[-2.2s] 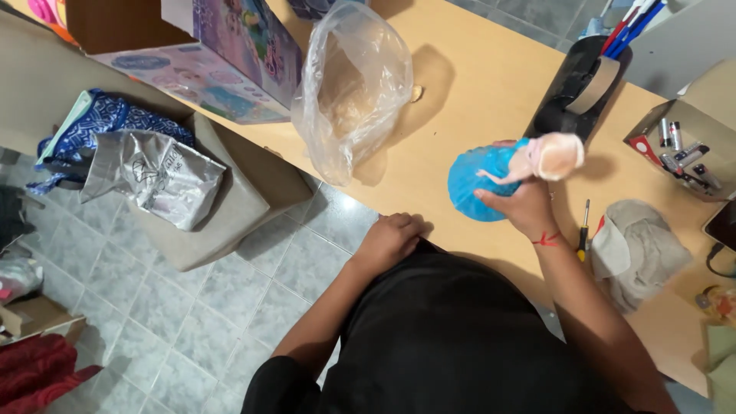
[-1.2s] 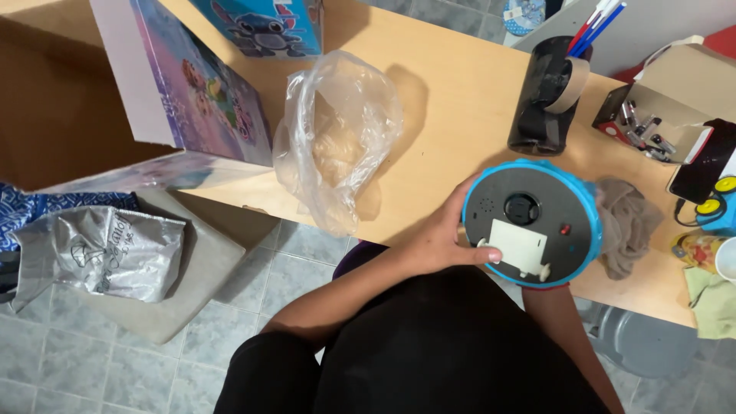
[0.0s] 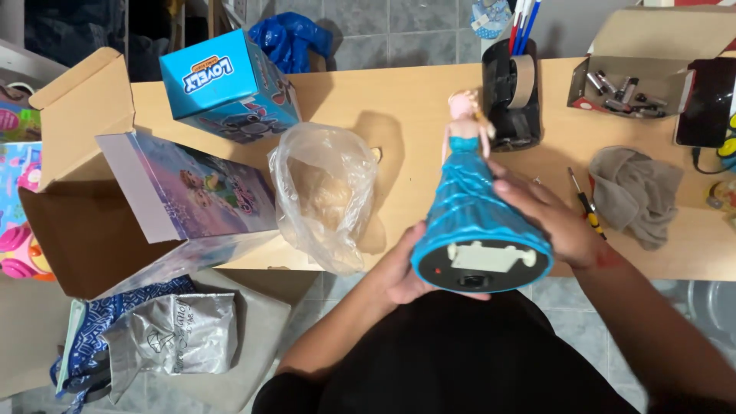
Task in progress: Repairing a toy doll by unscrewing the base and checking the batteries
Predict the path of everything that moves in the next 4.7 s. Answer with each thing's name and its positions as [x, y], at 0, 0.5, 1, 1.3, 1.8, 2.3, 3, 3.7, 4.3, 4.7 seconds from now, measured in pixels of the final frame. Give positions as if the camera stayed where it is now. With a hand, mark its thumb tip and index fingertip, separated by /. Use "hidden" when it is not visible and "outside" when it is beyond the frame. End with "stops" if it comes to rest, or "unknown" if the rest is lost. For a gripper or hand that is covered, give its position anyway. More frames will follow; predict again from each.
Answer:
doll in blue dress: [475, 207] [483, 208] [471, 190] [468, 192] [464, 183] [459, 185] [459, 182] [453, 185] [460, 185] [466, 192]
white battery cover with wheels: [489, 256] [515, 242] [508, 230] [509, 234] [499, 204] [499, 229] [504, 254] [508, 235] [537, 235] [557, 238]
left hand: [421, 214]/[482, 225] [450, 223]/[494, 232] [439, 218]/[478, 215] [451, 222]/[477, 212] [432, 213]/[465, 214] [445, 220]/[461, 201] [447, 230]/[449, 198] [449, 221]/[457, 197] [457, 214]/[463, 196] [470, 220]/[469, 203]
right hand: [487, 184]/[467, 169] [527, 242]/[521, 226] [513, 244]/[513, 220] [519, 232]/[525, 209] [481, 245]/[489, 237] [513, 229]/[517, 210] [507, 252]/[516, 241] [516, 228]/[519, 213] [528, 228]/[529, 204] [545, 231]/[544, 209]

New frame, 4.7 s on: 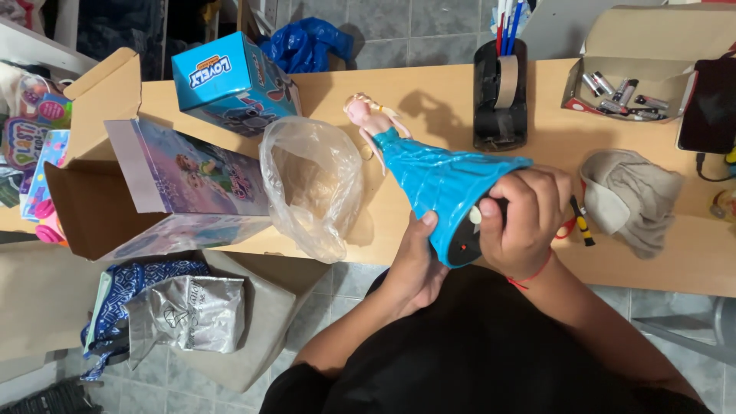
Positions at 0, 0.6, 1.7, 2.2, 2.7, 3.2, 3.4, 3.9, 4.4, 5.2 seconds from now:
doll in blue dress: [435, 179] [449, 182] [492, 198] [520, 210] [518, 217] [522, 215] [520, 216] [520, 219] [512, 223] [495, 220]
white battery cover with wheels: [482, 214] [529, 204] [607, 244] [694, 285] [694, 285] [694, 285] [694, 285] [694, 285] [694, 285] [704, 305]
left hand: [432, 204]/[443, 192] [447, 209]/[454, 190] [468, 230]/[506, 209] [488, 259]/[532, 216] [498, 268]/[524, 220] [498, 263]/[526, 220] [496, 262]/[524, 221] [494, 261]/[528, 227] [492, 262]/[520, 230] [466, 259]/[505, 222]
right hand: [485, 211]/[493, 193] [526, 218]/[523, 203] [587, 274]/[591, 261] [626, 214]/[622, 152] [599, 224]/[582, 190] [604, 226]/[590, 191] [600, 232]/[585, 192] [583, 252]/[583, 191] [562, 270]/[576, 193] [673, 218]/[632, 208]

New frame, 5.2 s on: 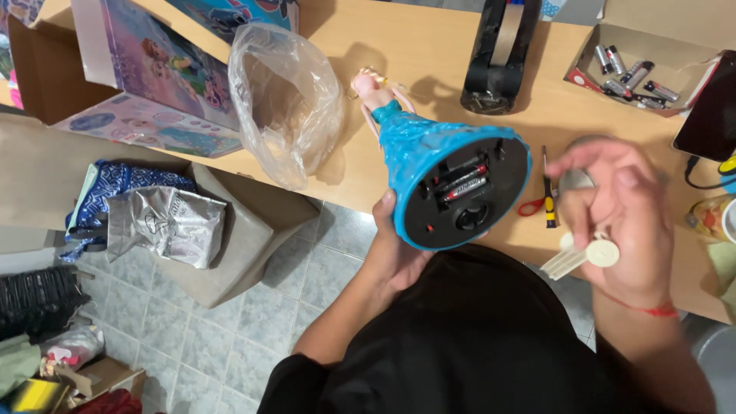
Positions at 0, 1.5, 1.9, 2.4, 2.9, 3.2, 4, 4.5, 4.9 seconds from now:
doll in blue dress: [435, 161] [433, 181] [439, 181] [436, 174] [444, 172] [440, 168] [439, 166] [437, 162] [434, 160]
white battery cover with wheels: [578, 255] [446, 223] [448, 226] [443, 217] [458, 216] [469, 221] [479, 206] [480, 196] [484, 198]
left hand: [391, 191]/[449, 170] [394, 202]/[449, 191] [401, 198]/[457, 189] [399, 194]/[458, 186] [408, 196]/[462, 187] [410, 203]/[454, 185] [409, 203]/[456, 181] [409, 201]/[462, 176] [406, 207]/[463, 175]
right hand: [594, 179]/[566, 168] [459, 213]/[472, 199] [466, 215]/[474, 202] [463, 208]/[470, 193] [467, 202]/[477, 194] [476, 209]/[486, 201] [488, 197]/[479, 195] [486, 213]/[472, 185] [495, 214]/[469, 190]

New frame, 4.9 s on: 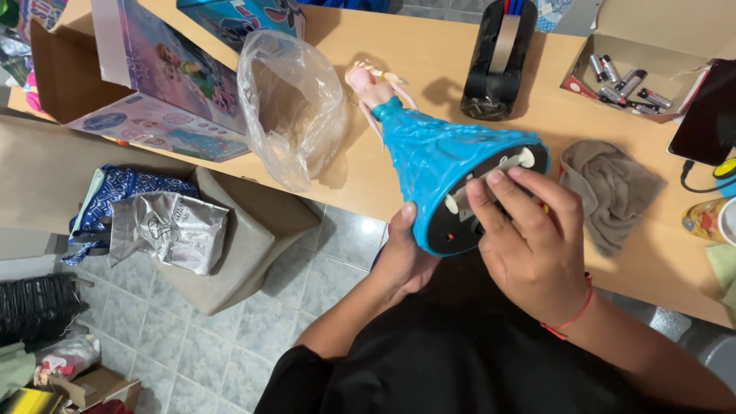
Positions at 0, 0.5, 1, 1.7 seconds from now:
doll in blue dress: [437, 161] [443, 155] [443, 161] [453, 168]
right hand: [496, 209]/[471, 185] [464, 233]/[462, 231] [463, 233]/[462, 235] [465, 230]/[474, 244]

